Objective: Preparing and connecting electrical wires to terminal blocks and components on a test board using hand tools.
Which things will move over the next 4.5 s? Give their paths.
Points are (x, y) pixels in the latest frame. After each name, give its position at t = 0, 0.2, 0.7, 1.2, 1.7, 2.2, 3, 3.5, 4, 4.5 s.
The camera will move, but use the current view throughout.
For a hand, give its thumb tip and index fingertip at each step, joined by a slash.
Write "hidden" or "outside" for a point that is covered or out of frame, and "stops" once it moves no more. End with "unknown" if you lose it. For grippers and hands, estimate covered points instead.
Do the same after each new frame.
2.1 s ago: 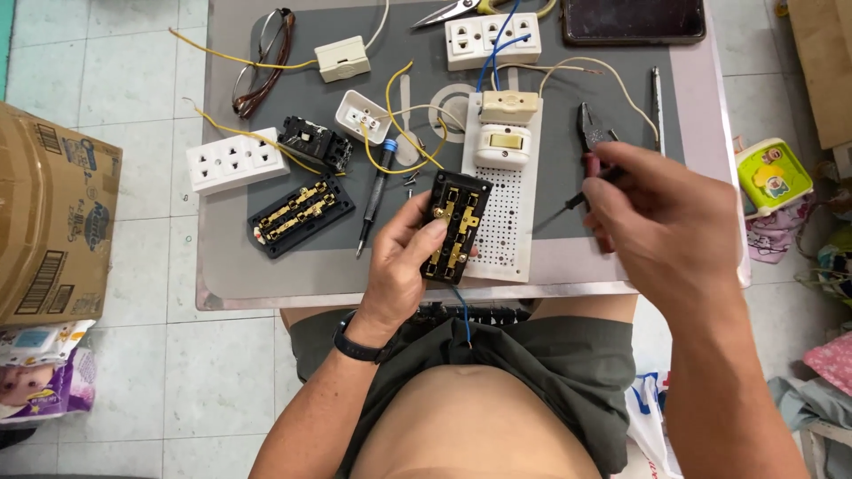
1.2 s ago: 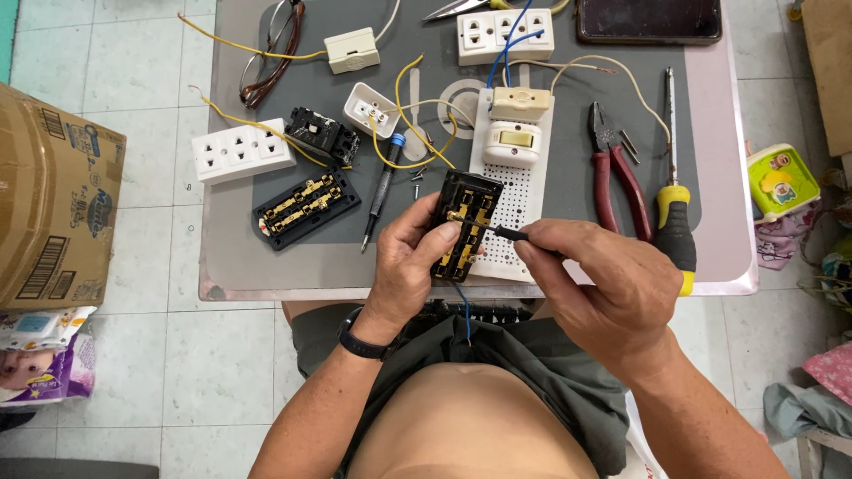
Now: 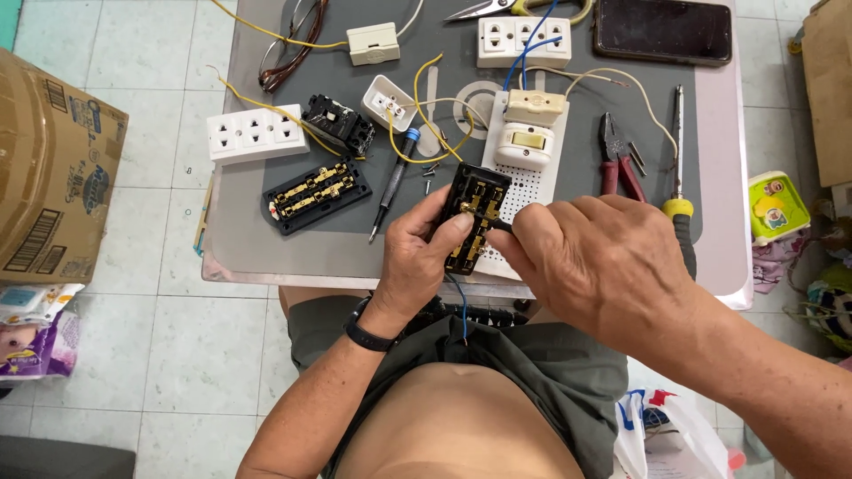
black socket base with brass contacts and blue wire: (471, 218) (473, 218) (472, 216) (468, 215) (402, 185) (583, 211) (682, 171) (665, 184) (565, 245) (569, 218)
small black screwdriver: (499, 225) (493, 219) (490, 215) (488, 216) (596, 204) hidden hidden hidden (569, 175) hidden
left hand: (463, 225)/(470, 186) (465, 225)/(470, 188) (465, 220)/(470, 185) (462, 218)/(469, 183) (375, 187)/(381, 167) (564, 247)/(566, 209) (510, 192)/(514, 183) (512, 197)/(511, 193) (523, 255)/(476, 166) (531, 273)/(501, 165)
right hand: (495, 220)/(547, 246) (509, 225)/(534, 227) (513, 219)/(529, 228) (497, 211)/(527, 242) (593, 209)/(609, 208) (558, 274)/(564, 279) (702, 230)/(669, 211) (683, 232)/(658, 220) (581, 266)/(563, 253) (590, 242)/(551, 228)

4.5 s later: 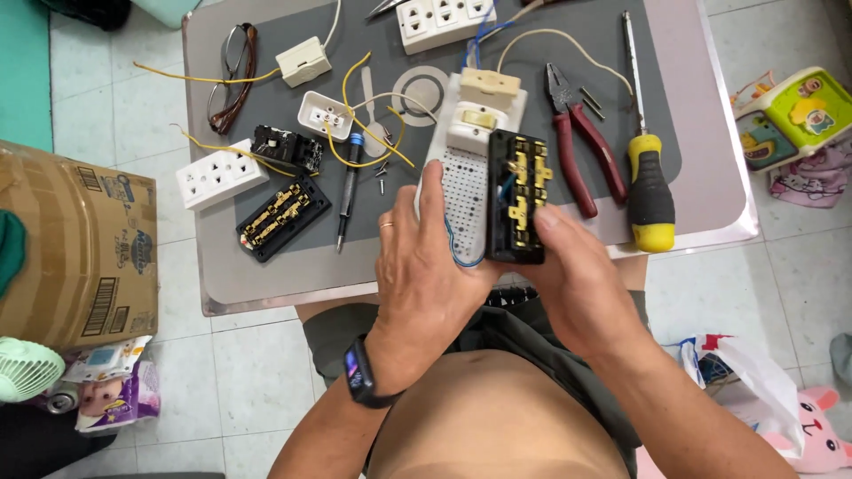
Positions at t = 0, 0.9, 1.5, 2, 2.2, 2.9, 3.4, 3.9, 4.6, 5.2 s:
black socket base with brass contacts and blue wire: (519, 197) (567, 188) (577, 212) (556, 233) (536, 248) (519, 244) (535, 238) (523, 248) (497, 256) (460, 246)
white perforated test board with switch, fuse and wires: (469, 166) (524, 179) (523, 203) (513, 222) (502, 235) (500, 227) (498, 223) (499, 217) (484, 215) (476, 209)
left hand: (502, 260)/(433, 161) (501, 219)/(507, 207) (471, 333)/(458, 338) (476, 301)/(498, 244) (467, 270)/(490, 255) (474, 263)/(494, 266) (481, 258)/(495, 264) (478, 254)/(505, 265) (453, 252)/(453, 246) (416, 227)/(421, 206)
right hand: (544, 218)/(505, 211) (609, 195)/(578, 182) (568, 235)/(558, 211) (546, 258)/(530, 252) (537, 291)/(549, 291) (511, 275)/(555, 192) (522, 266)/(555, 182) (510, 273)/(545, 193) (517, 254)/(516, 234) (475, 243)/(476, 247)

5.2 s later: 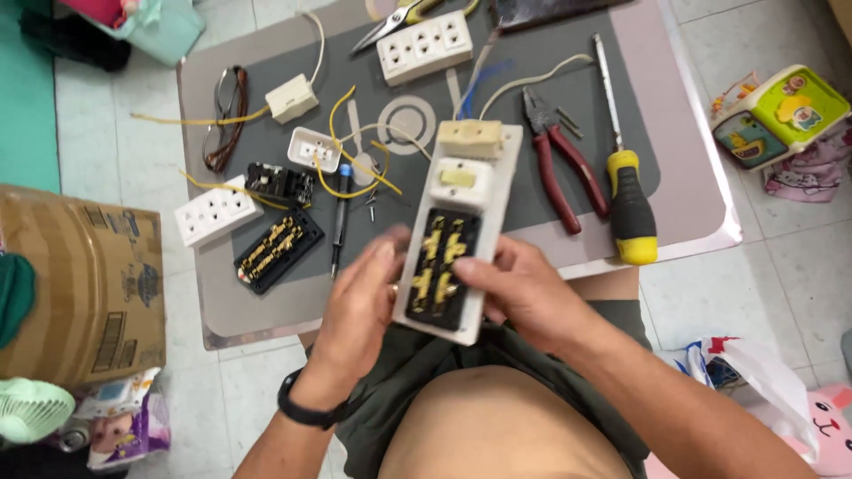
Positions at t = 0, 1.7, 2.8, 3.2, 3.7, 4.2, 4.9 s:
black socket base with brass contacts and blue wire: (443, 267) hidden hidden hidden hidden (332, 255) (315, 260)
white perforated test board with switch, fuse and wires: (457, 232) (333, 200) (369, 214) (367, 209) (370, 213) (373, 221) (340, 212)
left hand: (400, 252)/(407, 231) (273, 309)/(355, 187) (308, 298)/(400, 207) (309, 293)/(391, 197) (314, 293)/(390, 200) (350, 311)/(394, 215) (358, 304)/(346, 202)
right hand: (457, 264)/(460, 267) (581, 289)/(576, 252) (440, 66)/(436, 52) (606, 32)/(565, 67) outside (564, 21)/outside (489, 121)/(465, 100)

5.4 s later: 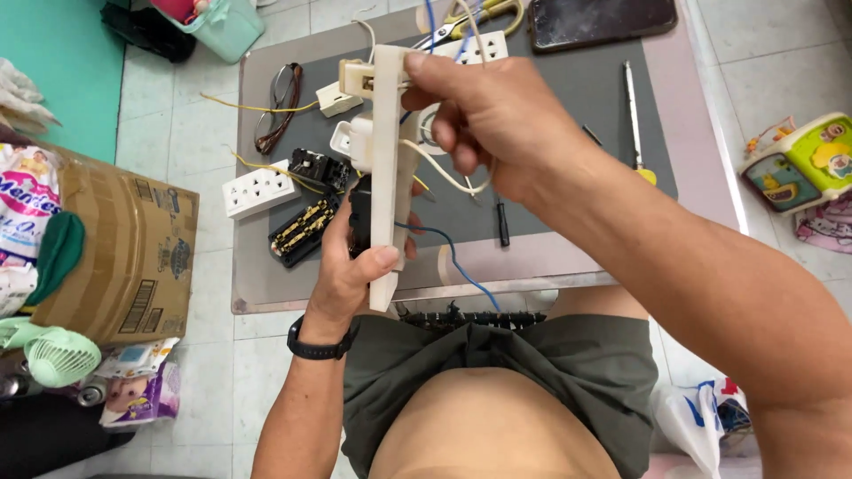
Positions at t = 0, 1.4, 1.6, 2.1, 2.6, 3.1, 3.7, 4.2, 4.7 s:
black socket base with brass contacts and blue wire: (361, 217) hidden hidden hidden hidden (405, 215) (411, 176) (403, 174) (396, 173)
white perforated test board with switch, fuse and wires: (387, 177) (419, 161) (414, 161) (409, 157) (430, 160) (445, 196) (443, 187) stops
left hand: (390, 259)/(391, 179) (376, 209)/(430, 170) (368, 216)/(425, 169) (356, 200)/(419, 168) (392, 201)/(444, 178) (425, 252)/(421, 183) (395, 201)/(447, 196) (396, 183)/(442, 183) (395, 172)/(448, 178)
right hand: (418, 65)/(412, 106) (572, 157)/(533, 141) (571, 222)/(541, 196) (527, 301)/(500, 253) (526, 220)/(515, 211) (646, 123)/(647, 69) (467, 223)/(460, 217) (477, 222)/(473, 217) (483, 214)/(483, 213)

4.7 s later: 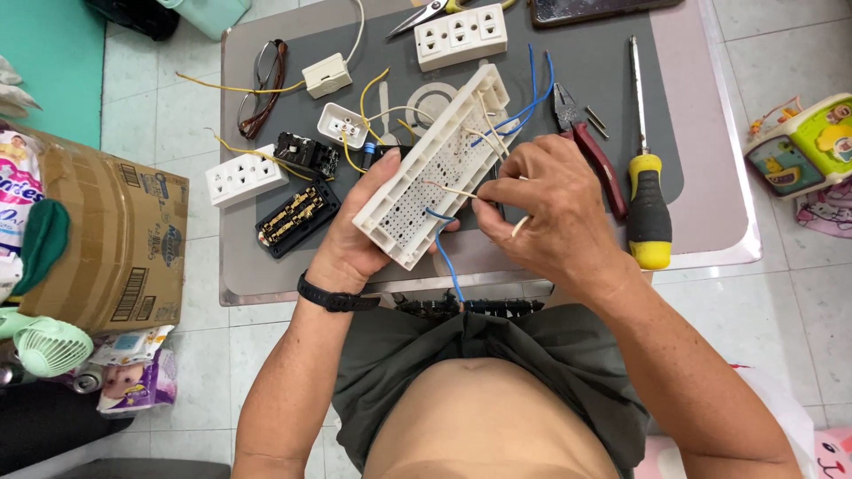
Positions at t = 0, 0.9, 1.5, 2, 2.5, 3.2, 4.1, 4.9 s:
black socket base with brass contacts and blue wire: (390, 156) (408, 154) (411, 154) (427, 168) (420, 163) stops
white perforated test board with switch, fuse and wires: (434, 168) (439, 171) (441, 172) (470, 177) (457, 170) (446, 172) (461, 146) (445, 153)
left hand: (389, 155)/(445, 161) (397, 152)/(448, 157) (402, 160)/(440, 168) (465, 182)/(441, 183) (416, 179)/(404, 168) (427, 203)/(434, 206) (461, 212)/(463, 206) (414, 226)/(401, 197)
right hand: (483, 200)/(483, 199) (485, 200)/(485, 195) (489, 199)/(489, 198) (492, 217)/(484, 223) (476, 202)/(478, 214) (486, 189)/(467, 174) (493, 224)/(477, 188) (463, 199)/(452, 202)

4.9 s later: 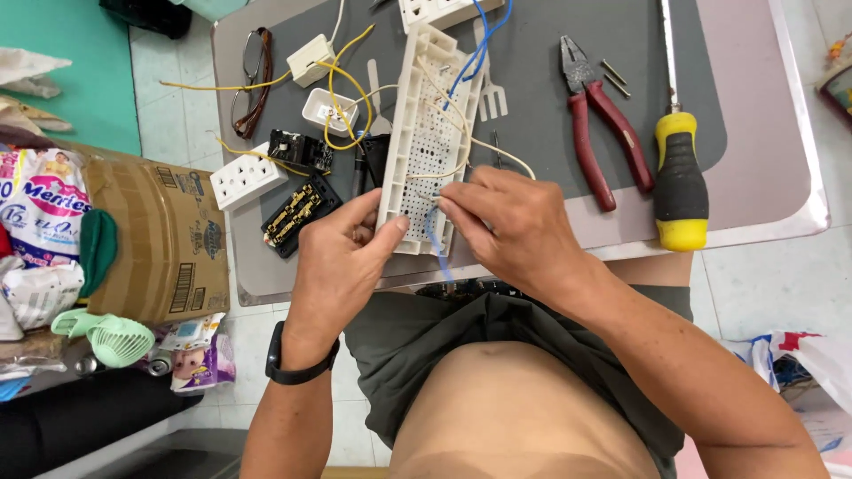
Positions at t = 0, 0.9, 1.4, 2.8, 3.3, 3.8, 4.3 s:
white perforated test board with switch, fuse and wires: (429, 141) (431, 142) (463, 128) (498, 141) stops
left hand: (404, 224)/(390, 193) (408, 228)/(393, 194) (494, 226)/(464, 197) (464, 141)/(461, 162) (434, 418)/(450, 392) (403, 309)/(406, 273) (457, 153)/(469, 155)
right hand: (447, 195)/(436, 199) (432, 185)/(424, 191) (465, 190)/(473, 219) (474, 166)/(464, 137) (492, 158)/(480, 145) (481, 159)/(473, 135) (481, 162)/(468, 155)

